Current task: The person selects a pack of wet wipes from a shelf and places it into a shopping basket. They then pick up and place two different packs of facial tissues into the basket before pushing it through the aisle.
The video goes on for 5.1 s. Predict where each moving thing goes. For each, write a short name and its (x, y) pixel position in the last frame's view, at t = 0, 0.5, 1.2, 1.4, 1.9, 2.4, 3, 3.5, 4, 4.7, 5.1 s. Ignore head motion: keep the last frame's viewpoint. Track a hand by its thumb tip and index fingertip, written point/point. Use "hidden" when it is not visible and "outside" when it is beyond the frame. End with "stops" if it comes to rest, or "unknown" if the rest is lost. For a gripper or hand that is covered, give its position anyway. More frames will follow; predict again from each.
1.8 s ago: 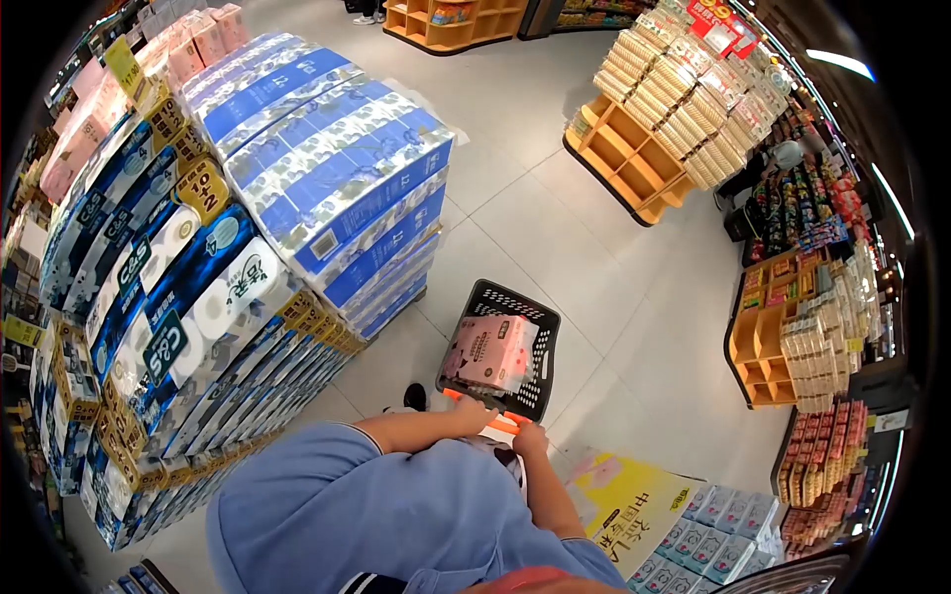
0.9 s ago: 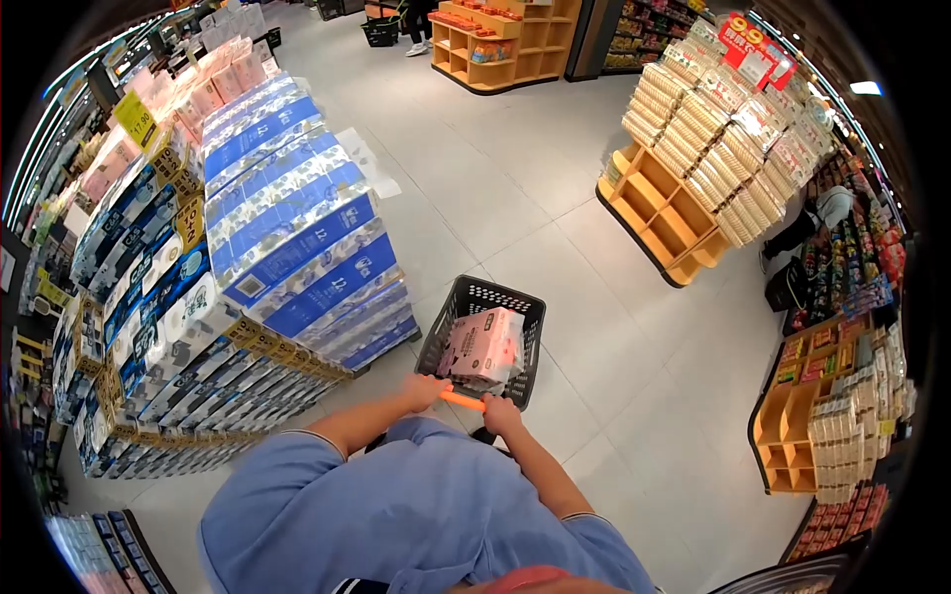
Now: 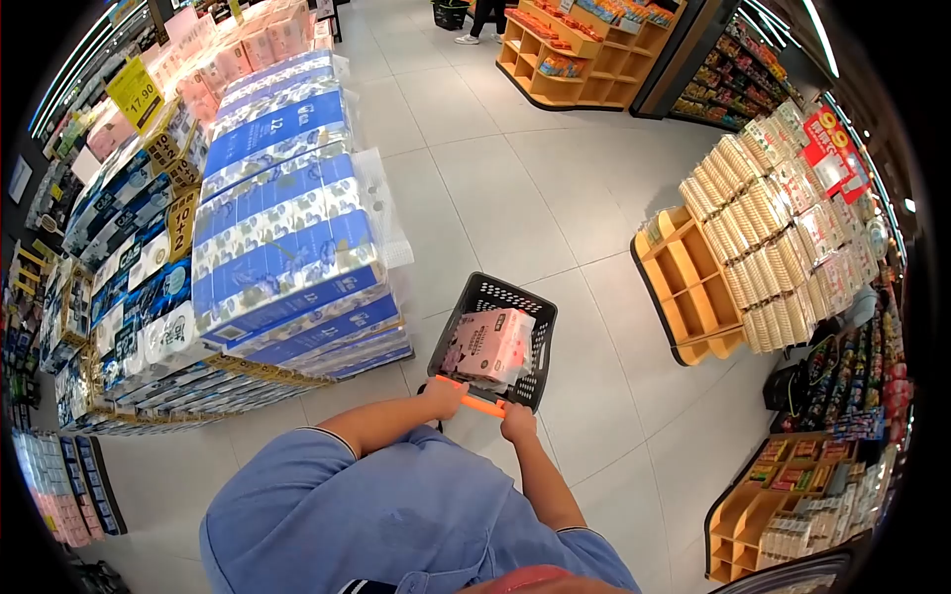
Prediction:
black shopping basket with orange handle: (495, 345) (495, 303) (503, 241) (499, 228) (482, 189) (470, 162) (466, 135) (459, 116) (438, 106) (418, 96) (414, 85)
pink pack of facial tissues: (490, 346) (486, 305) (499, 244) (497, 233) (478, 191) (462, 164) (463, 136) (461, 116) (436, 108) (414, 99) (411, 87)
left hand: (450, 407)/(464, 386) (473, 373)/(478, 364) (499, 301)/(495, 298) (500, 289)/(494, 285) (477, 234)/(474, 231) (470, 199)/(468, 196) (473, 170)/(465, 169) (467, 146)/(458, 147) (447, 133)/(440, 134) (428, 115)/(427, 113) (421, 102)/(418, 102)
right hand: (509, 420)/(503, 409) (529, 379)/(524, 375) (543, 296)/(539, 295) (540, 277)/(534, 277) (522, 234)/(516, 236) (516, 197)/(513, 201) (507, 163)/(504, 166) (495, 138)/(491, 143) (478, 125)/(475, 129) (464, 109)/(460, 114) (452, 99)/(452, 103)

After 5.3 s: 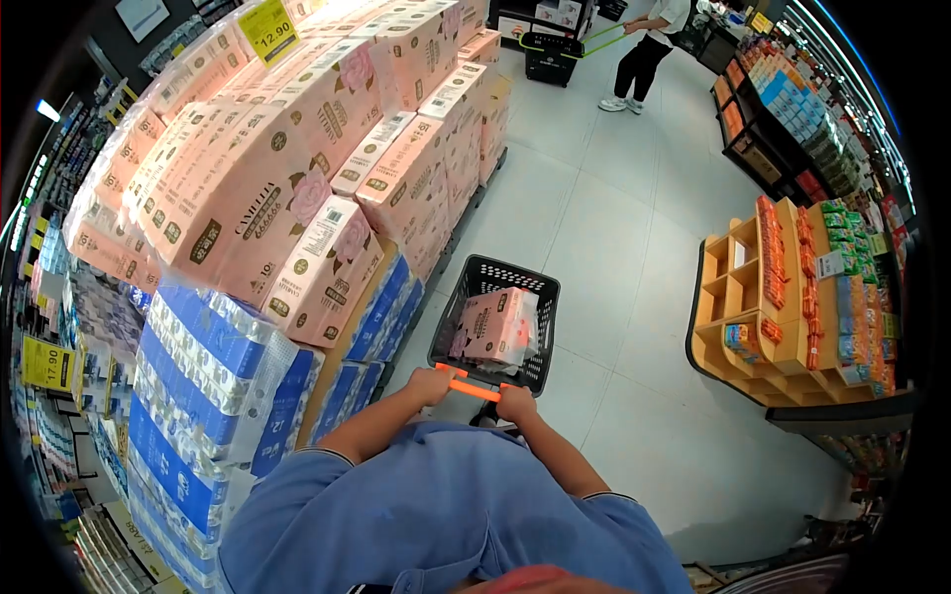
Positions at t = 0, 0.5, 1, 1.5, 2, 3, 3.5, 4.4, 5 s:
black shopping basket with orange handle: (498, 327) (516, 297) (523, 251) (515, 219) (522, 192) (542, 183) (539, 178) (506, 130) (506, 130)
pink pack of facial tissues: (496, 327) (519, 299) (520, 250) (502, 216) (511, 191) (541, 190) (532, 195) (591, 57) (554, 81)
left hand: (449, 388)/(450, 377) (475, 373)/(469, 336) (485, 319)/(493, 296) (501, 282)/(515, 269) (519, 244)/(521, 242) (509, 200)/(515, 191) (512, 197)/(515, 190) (546, 122)/(519, 99) (565, 97)/(532, 71)
right hand: (502, 404)/(500, 400) (510, 363)/(507, 359) (531, 325)/(530, 320) (545, 293)/(541, 286) (562, 256)/(557, 255) (555, 207)/(558, 216) (546, 212)/(548, 222) (621, 58)/(628, 59) (584, 28)/(581, 22)

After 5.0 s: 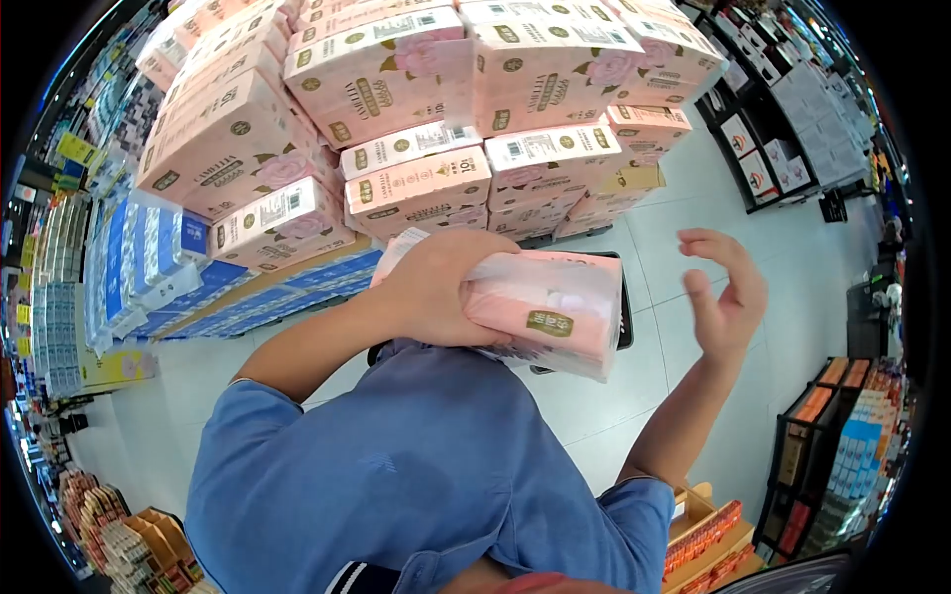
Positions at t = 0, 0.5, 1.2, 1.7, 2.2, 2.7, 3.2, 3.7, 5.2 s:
black shopping basket with orange handle: (612, 309) (612, 309) (612, 309) (612, 309) (612, 309) (569, 269) (633, 303) (672, 284) (759, 253)
pink pack of facial tissues: (513, 301) (418, 167) (382, 106) stops
orange pack of facial tissues: (568, 310) (568, 310) (568, 310) (568, 310) (568, 310) (569, 314) (586, 319) (612, 311) (681, 278)
left hand: (500, 336)/(513, 255) (340, 227)/(319, 163) (324, 173)/(305, 142) (347, 168)/(321, 143) (350, 177)/(327, 154) (408, 183)/(398, 154) (476, 307)/(472, 291) (539, 302)/(542, 285) (688, 287)/(689, 280)
right hand: (679, 269)/(694, 250) (591, 172)/(566, 147) (472, 96)/(470, 94) (436, 117)/(416, 128) (435, 166)/(446, 166) (521, 315)/(535, 308) (547, 315)/(554, 319) (583, 310)/(589, 316) (690, 298)/(689, 299)

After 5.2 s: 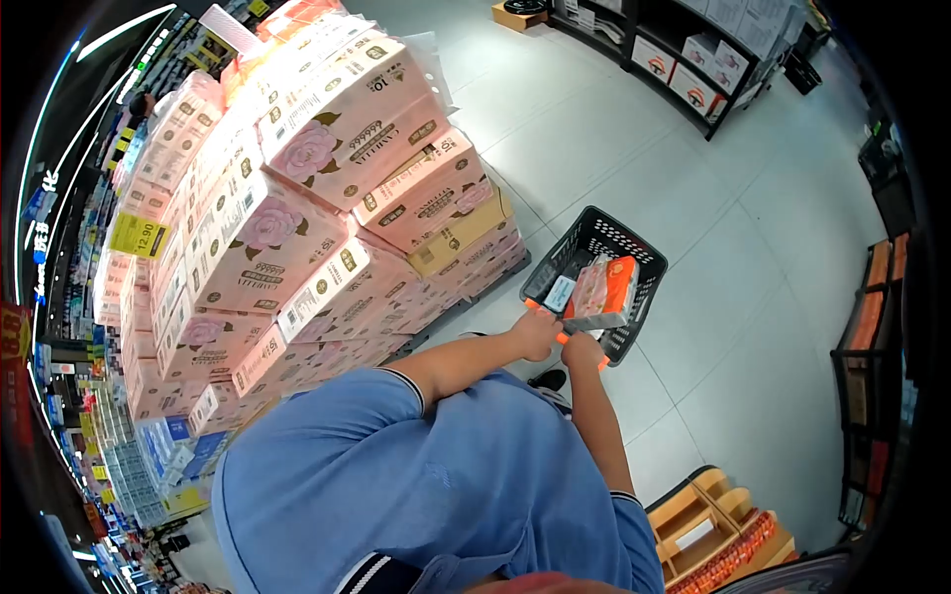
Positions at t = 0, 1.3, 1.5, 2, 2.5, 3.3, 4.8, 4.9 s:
black shopping basket with orange handle: (596, 287) (592, 146) (594, 126) (592, 88) (562, 67) (527, 51) (469, 30) (465, 32)
orange pack of facial tissues: (602, 293) (597, 165) (597, 148) (593, 118) (568, 99) (539, 80) (482, 57) (478, 58)
left hand: (542, 349)/(549, 334) (613, 226)/(621, 208) (608, 201)/(616, 184) (607, 154)/(596, 138) (593, 121)/(580, 106) (557, 84)/(556, 78) (506, 36)/(506, 40) (501, 34)/(502, 38)
right hand: (571, 349)/(575, 346) (637, 223)/(638, 224) (632, 196)/(628, 199) (621, 142)/(613, 142) (599, 115)/(599, 116) (573, 81)/(571, 85) (515, 28)/(514, 31) (513, 28)/(513, 31)

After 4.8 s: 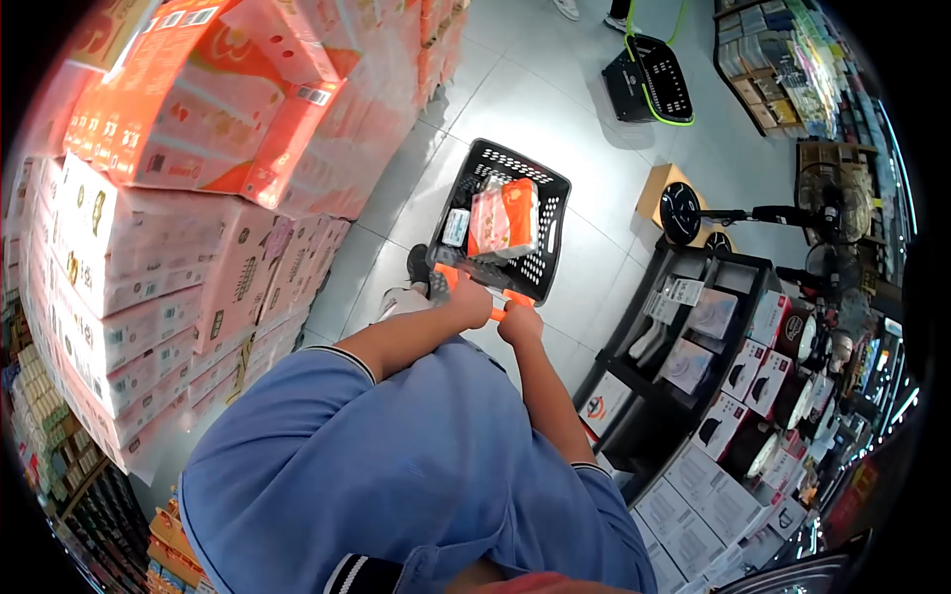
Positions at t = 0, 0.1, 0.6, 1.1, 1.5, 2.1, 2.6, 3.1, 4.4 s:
black shopping basket with orange handle: (502, 224) (504, 213) (514, 178) (537, 129) (532, 119) (506, 73) (506, 73) (523, 88) (506, 82)
orange pack of facial tissues: (504, 220) (505, 212) (511, 185) (521, 146) (518, 141) (512, 135) (512, 135) (512, 135) (509, 122)
left hand: (476, 314)/(474, 310) (480, 305)/(480, 301) (495, 272)/(491, 268) (509, 203)/(509, 170) (464, 188)/(451, 183) (332, 59)/(311, 69) (344, 55)/(325, 63) (407, 108)/(397, 118) (529, 157)/(513, 155)
right hand: (507, 321)/(507, 315) (514, 311)/(514, 306) (528, 272)/(518, 270) (535, 207)/(541, 200) (547, 183)/(546, 180) (477, 68)/(480, 61) outside (515, 141)/(516, 144) (513, 133)/(538, 132)

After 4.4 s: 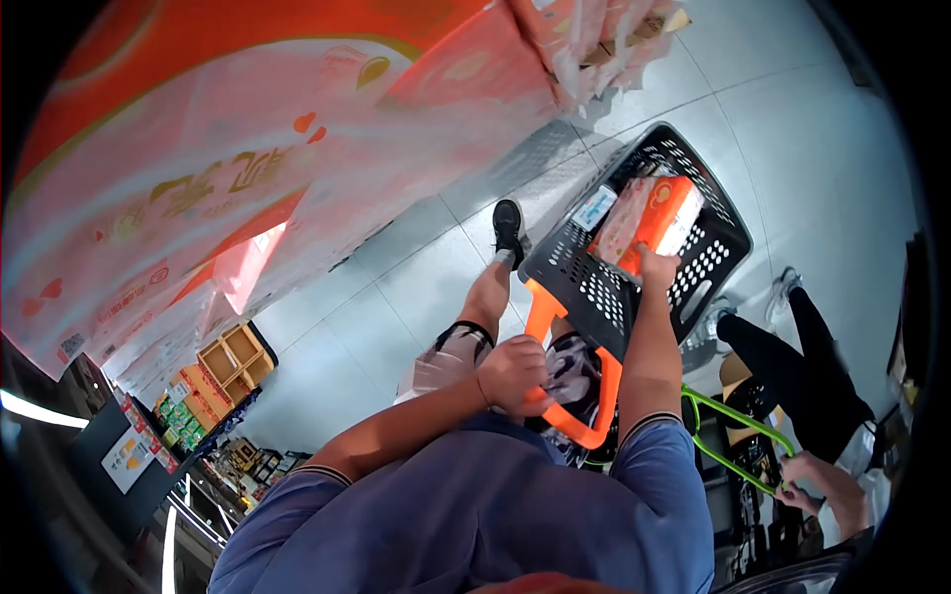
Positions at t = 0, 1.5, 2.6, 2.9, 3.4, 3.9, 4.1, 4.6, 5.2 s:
black shopping basket with orange handle: (639, 245) (342, 564) (609, 307) (642, 302) (692, 330) (769, 271) (795, 224) (823, 151) hidden
orange pack of facial tissues: (648, 224) (185, 409) (156, 279) (169, 301) (169, 301) (169, 301) (169, 301) hidden hidden
left hand: (548, 399)/(534, 382) (221, 450)/(191, 419) (198, 336)/(193, 312) (217, 326)/(212, 308) (391, 335)/(390, 324) (628, 373)/(682, 332) (670, 334)/(725, 295) (749, 273)/(787, 236) (831, 213)/(845, 168)
right hand: (638, 247)/(672, 262) (238, 453)/(214, 406) (520, 390)/(546, 366) (557, 388)/(585, 382) (571, 400)/(589, 387) (663, 336)/(660, 328) (709, 313)/(707, 309) (776, 308)/(814, 279) (854, 236)/(870, 200)

